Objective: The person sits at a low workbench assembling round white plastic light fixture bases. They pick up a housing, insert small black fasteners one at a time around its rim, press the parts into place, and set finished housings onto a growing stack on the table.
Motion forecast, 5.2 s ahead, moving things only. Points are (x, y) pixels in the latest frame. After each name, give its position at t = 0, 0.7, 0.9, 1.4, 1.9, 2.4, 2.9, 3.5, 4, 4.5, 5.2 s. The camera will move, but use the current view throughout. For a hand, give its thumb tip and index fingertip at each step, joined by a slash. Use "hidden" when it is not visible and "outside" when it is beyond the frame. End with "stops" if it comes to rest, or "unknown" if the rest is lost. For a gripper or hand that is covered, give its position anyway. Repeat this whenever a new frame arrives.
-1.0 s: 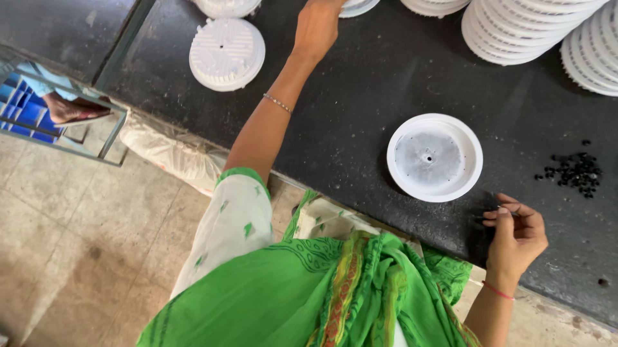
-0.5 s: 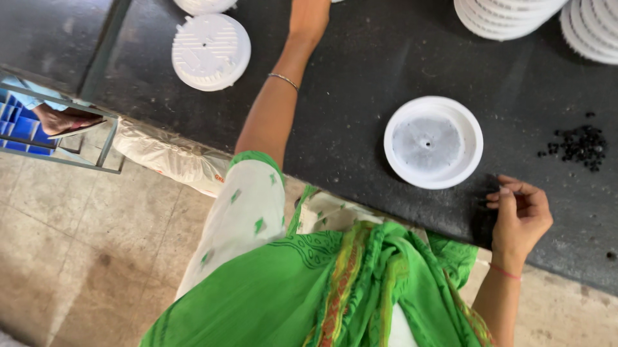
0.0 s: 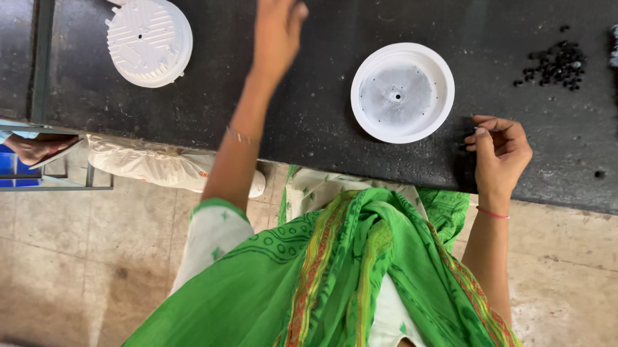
small metal screw: (476, 128) (468, 130) (462, 130) (462, 129) (465, 129) (470, 132) (471, 98) (457, 88) (453, 87) (451, 89) (451, 102)
left hand: (308, 26)/(312, 1) (357, 126)/(369, 116) (359, 124)/(366, 122) (361, 117)/(370, 116) (360, 67)/(368, 66) (378, 33)/(370, 47) (397, 39)/(384, 56) (398, 41)/(384, 55) stops
right hand: (482, 128)/(484, 125) (475, 130)/(478, 126) (468, 130)/(470, 127) (469, 129)/(471, 126) (471, 130)/(475, 127) (476, 132)/(480, 129) (478, 99)/(481, 96) (462, 87)/(466, 80) (458, 87)/(460, 80) (455, 89)/(459, 83) (456, 105)/(460, 98)

